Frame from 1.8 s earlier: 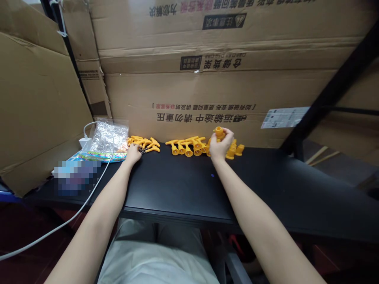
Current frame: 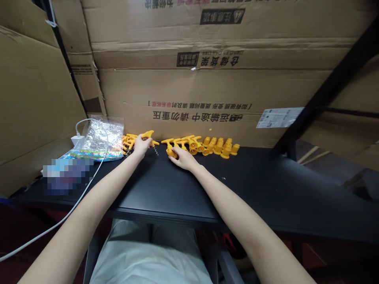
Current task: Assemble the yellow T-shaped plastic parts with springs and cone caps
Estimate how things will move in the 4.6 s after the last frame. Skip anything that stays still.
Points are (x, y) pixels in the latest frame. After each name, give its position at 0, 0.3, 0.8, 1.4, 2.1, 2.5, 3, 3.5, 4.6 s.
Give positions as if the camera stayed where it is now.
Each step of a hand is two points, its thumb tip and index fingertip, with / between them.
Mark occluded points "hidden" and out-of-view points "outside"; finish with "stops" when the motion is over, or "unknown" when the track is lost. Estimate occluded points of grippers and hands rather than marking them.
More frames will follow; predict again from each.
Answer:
yellow cone cap: (172, 153) (171, 154) (171, 153) (172, 150) (166, 148) stops
yellow T-handle with metal spiral: (147, 137) (146, 145) (145, 151) (147, 152) (151, 149) stops
left hand: (152, 139)/(149, 136) (149, 149)/(148, 143) (143, 154)/(147, 147) (147, 156)/(148, 149) (150, 152)/(152, 144) (150, 151)/(150, 147) (150, 152)/(151, 148) stops
right hand: (170, 157)/(168, 151) (170, 157)/(166, 151) (170, 157)/(166, 151) (172, 153)/(167, 146) (166, 153)/(161, 144) (168, 147)/(170, 153) (168, 149)/(168, 149) (170, 152)/(170, 144) (170, 148)/(168, 144)

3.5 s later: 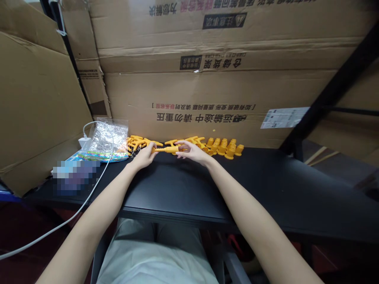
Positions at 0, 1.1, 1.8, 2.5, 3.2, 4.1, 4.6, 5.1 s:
yellow cone cap: (172, 149) (170, 148) (172, 150) (171, 151) (169, 151) (203, 140) (199, 145) (200, 147)
yellow T-handle with metal spiral: (157, 149) (156, 149) (158, 150) (157, 151) (155, 151) (195, 137) (191, 140) (192, 140)
right hand: (175, 153)/(174, 145) (174, 149)/(172, 146) (174, 145)/(178, 155) (173, 148)/(174, 154) (172, 146)/(169, 151) (201, 143)/(203, 138) (197, 147)/(195, 141) (228, 150)/(239, 144)

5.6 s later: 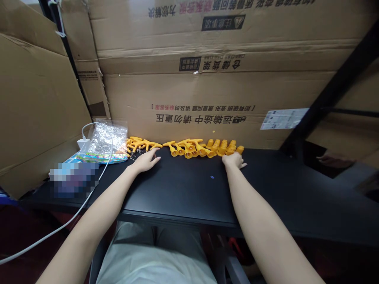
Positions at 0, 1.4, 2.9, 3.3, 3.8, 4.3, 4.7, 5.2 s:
yellow cone cap: (229, 157) (173, 157) (172, 158) (172, 158) (171, 158) (173, 153) stops
yellow T-handle with metal spiral: hidden (140, 144) (146, 134) (143, 144) (148, 150) (150, 153) (150, 151) (155, 152)
left hand: (160, 158)/(161, 150) (142, 148)/(148, 146) (147, 138)/(148, 135) (148, 146)/(147, 142) (146, 153)/(150, 149) (147, 155)/(151, 151) (147, 153)/(151, 149) (153, 155)/(155, 150)
right hand: (224, 154)/(228, 152) (170, 162)/(169, 158) (169, 162)/(169, 160) (170, 163)/(170, 161) (173, 161)/(171, 156) (175, 156)/(173, 150) (175, 155)/(171, 148) (172, 155)/(169, 149)

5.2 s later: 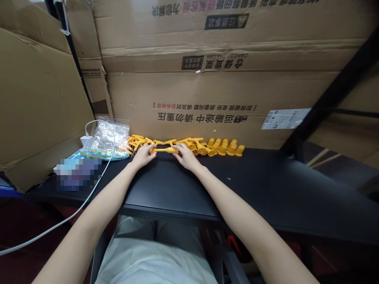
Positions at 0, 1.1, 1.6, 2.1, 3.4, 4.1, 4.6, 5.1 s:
left hand: (154, 152)/(156, 148) (153, 152)/(156, 147) (156, 151)/(156, 146) (159, 151)/(157, 146) (160, 152)/(158, 147) (160, 151)/(157, 146) (160, 151)/(158, 146) (159, 150)/(158, 140)

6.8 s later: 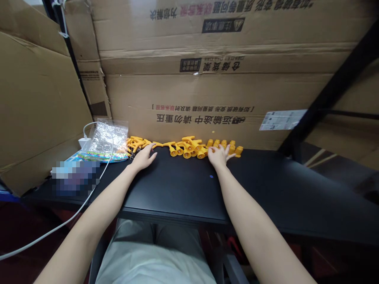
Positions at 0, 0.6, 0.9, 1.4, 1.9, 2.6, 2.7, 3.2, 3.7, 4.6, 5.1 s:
yellow cone cap: (220, 151) (216, 139) (182, 141) (169, 154) (168, 154) (168, 154) (168, 154) (168, 154) (176, 151) stops
yellow T-handle with metal spiral: (158, 144) (158, 144) (158, 144) (158, 144) (158, 144) (163, 150) (163, 151) (153, 155) (151, 149) stops
left hand: (156, 154)/(156, 145) (152, 152)/(152, 150) (151, 156)/(152, 152) (156, 157)/(156, 157) (156, 157)/(158, 156) (156, 152)/(164, 149) (157, 153)/(166, 151) (151, 155)/(155, 154) (148, 150)/(151, 147) stops
right hand: (211, 149)/(209, 149) (209, 142)/(210, 136) (180, 149)/(176, 142) (166, 165)/(162, 158) (167, 165)/(162, 159) (167, 165)/(162, 160) (167, 165)/(162, 160) (167, 165)/(162, 159) (175, 155)/(170, 150) (177, 154)/(171, 147) (178, 154)/(172, 148)

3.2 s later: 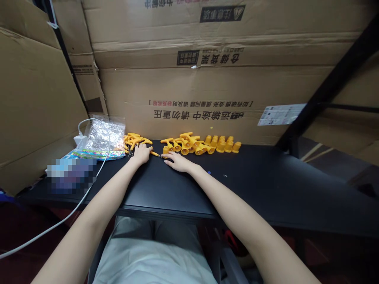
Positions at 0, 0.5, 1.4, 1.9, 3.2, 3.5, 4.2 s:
yellow T-handle with metal spiral: (150, 151) (149, 145) (146, 145) (146, 144) (153, 145) stops
left hand: (148, 152)/(152, 151) (145, 147)/(148, 143) (143, 147)/(145, 143) (144, 147)/(145, 143) (153, 148)/(155, 146) stops
right hand: (165, 161)/(160, 156) (172, 151)/(168, 146) (174, 150)/(168, 144) (175, 150)/(169, 144) (173, 145)/(171, 143) (172, 147)/(173, 143) (172, 143)/(173, 145)

